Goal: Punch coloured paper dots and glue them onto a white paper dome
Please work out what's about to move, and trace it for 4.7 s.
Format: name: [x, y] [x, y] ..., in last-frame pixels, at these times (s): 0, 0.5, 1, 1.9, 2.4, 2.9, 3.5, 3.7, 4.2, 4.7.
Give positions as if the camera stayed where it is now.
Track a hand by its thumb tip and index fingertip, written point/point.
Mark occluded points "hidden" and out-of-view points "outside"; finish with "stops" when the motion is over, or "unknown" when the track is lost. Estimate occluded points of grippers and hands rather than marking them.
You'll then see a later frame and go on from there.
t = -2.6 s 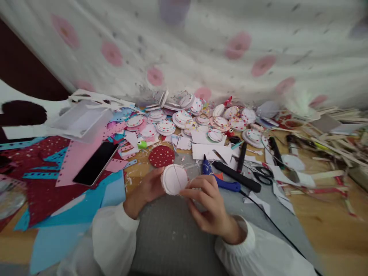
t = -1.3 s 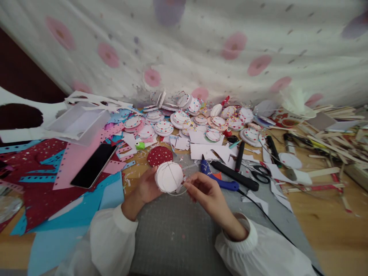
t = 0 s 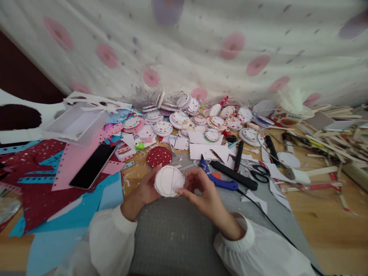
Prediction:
white paper disc with string loop: [170, 181] [174, 177] [177, 172] [174, 175] [173, 172] [174, 176] stops
left hand: [162, 166]/[174, 171] [164, 162]/[177, 168] [165, 164]/[174, 163] [162, 178]/[179, 160] [168, 182]/[175, 159] [167, 188]/[177, 162] [168, 192]/[177, 165] [168, 192]/[179, 166] [163, 181]/[180, 168] [170, 186]/[181, 170]
right hand: [177, 190]/[185, 181] [179, 187]/[183, 178] [182, 181]/[186, 173] [187, 179]/[189, 171] [186, 184]/[186, 180] [190, 189]/[181, 190] [193, 188]/[181, 191] [192, 189]/[181, 192] [185, 193]/[178, 187] [184, 196]/[173, 189]

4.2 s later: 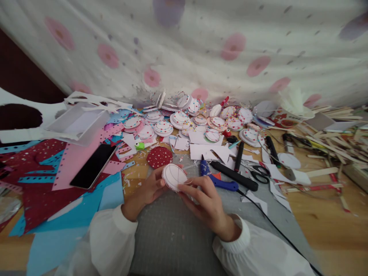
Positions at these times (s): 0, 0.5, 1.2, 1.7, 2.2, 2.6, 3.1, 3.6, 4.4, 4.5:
white paper disc with string loop: [174, 177] [175, 177] [177, 169] [179, 172] [182, 171] [181, 168] [181, 169] [173, 162] [184, 193] [185, 188]
left hand: [164, 181]/[180, 168] [171, 186]/[181, 170] [174, 176]/[178, 183] [176, 179]/[178, 189] [177, 187]/[181, 186] [175, 178]/[176, 175] [175, 179]/[178, 173] [168, 167]/[172, 167] [177, 193]/[185, 193] [177, 189]/[184, 188]
right hand: [185, 194]/[178, 187] [185, 196]/[173, 189] [192, 181]/[199, 166] [186, 180]/[184, 179] [189, 178]/[189, 188] [181, 181]/[179, 187] [181, 180]/[183, 190] [192, 177]/[189, 174] [186, 187]/[184, 183] [184, 190]/[182, 181]

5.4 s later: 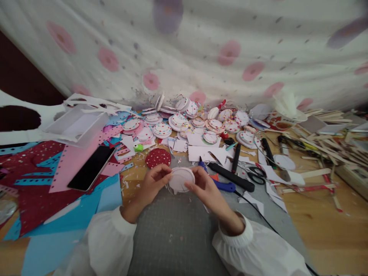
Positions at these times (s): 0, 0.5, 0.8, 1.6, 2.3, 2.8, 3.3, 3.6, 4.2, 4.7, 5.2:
white paper disc with string loop: [181, 179] [172, 167] [171, 171] [173, 180] [174, 184] stops
left hand: [172, 174]/[170, 172] [162, 163]/[161, 162] [164, 165]/[162, 163] [168, 176]/[169, 174] [170, 180]/[172, 178] stops
right hand: [186, 179]/[190, 176] [211, 192]/[208, 177] [222, 189]/[215, 178] [205, 181]/[206, 173] [206, 182]/[206, 175] [206, 182]/[205, 174] [207, 182]/[206, 175] [208, 181]/[206, 175] [209, 181]/[207, 174] [205, 181]/[206, 175] [204, 181]/[205, 176]

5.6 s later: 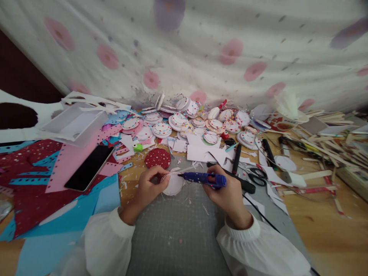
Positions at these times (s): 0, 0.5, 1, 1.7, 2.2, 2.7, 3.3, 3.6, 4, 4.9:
blue hot glue gun: [206, 179] [212, 175] [214, 180] [213, 180] [213, 180] [211, 180] [209, 180] [209, 181] [209, 181] [210, 178]
left hand: [168, 176]/[168, 177] [165, 172]/[164, 174] [166, 173]/[166, 171] [168, 172]/[169, 167] [169, 173]/[170, 168] [169, 174]/[171, 169] [171, 174]/[173, 169] [171, 175]/[173, 169] [171, 175]/[173, 170] [167, 170]/[166, 168]
right hand: [205, 181]/[207, 176] [209, 180]/[209, 173] [211, 182]/[209, 175] [213, 181]/[212, 178] [213, 181]/[211, 179] [213, 181]/[211, 180] [213, 182]/[210, 180] [213, 183]/[210, 181] [213, 184]/[210, 182] [208, 180]/[209, 178]

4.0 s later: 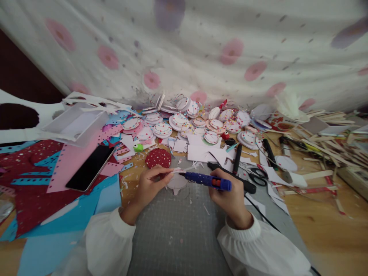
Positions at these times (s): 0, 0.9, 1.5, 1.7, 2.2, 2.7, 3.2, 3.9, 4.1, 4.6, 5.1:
white paper disc with string loop: [177, 180] [173, 177] [172, 178] [173, 180] [176, 202] [177, 260] [183, 218] [170, 184] stops
blue hot glue gun: [209, 181] [211, 178] [220, 172] [223, 171] [226, 169] [222, 168] [222, 167] [205, 180] [201, 182] stops
left hand: [172, 175]/[173, 170] [168, 170]/[166, 168] [167, 170]/[166, 169] [168, 173]/[167, 172] [168, 194]/[170, 190] [173, 262]/[172, 248] [172, 208]/[170, 208] [168, 174]/[170, 172] [171, 176]/[173, 175] stops
right hand: [214, 184]/[211, 182] [208, 180]/[209, 178] [211, 176]/[214, 179] [212, 172]/[216, 175] [213, 169]/[217, 177] [210, 171]/[215, 174] [210, 171]/[213, 173] [202, 185]/[208, 188] [201, 185]/[207, 190] stops

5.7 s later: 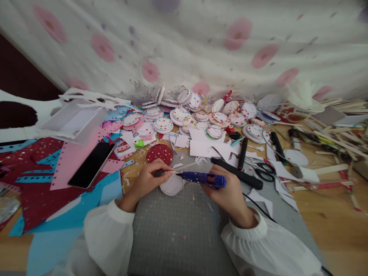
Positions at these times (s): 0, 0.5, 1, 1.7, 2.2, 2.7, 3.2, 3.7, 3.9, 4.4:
white paper disc with string loop: [172, 182] [172, 183] [172, 183] [172, 183] [173, 179] [172, 177] [173, 171] [175, 164] [181, 168] [182, 183]
blue hot glue gun: [205, 179] [205, 179] [205, 178] [209, 174] [211, 164] [213, 164] [212, 157] [216, 159] stops
left hand: [172, 172]/[174, 172] [171, 173]/[173, 172] [171, 172]/[174, 172] [171, 172]/[174, 171] [170, 171]/[172, 169] [169, 169]/[171, 165] [166, 166]/[166, 162] [166, 164]/[165, 159] [171, 167]/[169, 161] [174, 194]/[183, 170]
right hand: [204, 181]/[211, 188] [205, 181]/[212, 188] [206, 180]/[214, 187] [206, 181]/[211, 183] [205, 169]/[211, 173] [207, 169]/[214, 173] [211, 162]/[213, 166] [201, 172]/[203, 162] [184, 184]/[184, 166] [187, 189]/[182, 188]

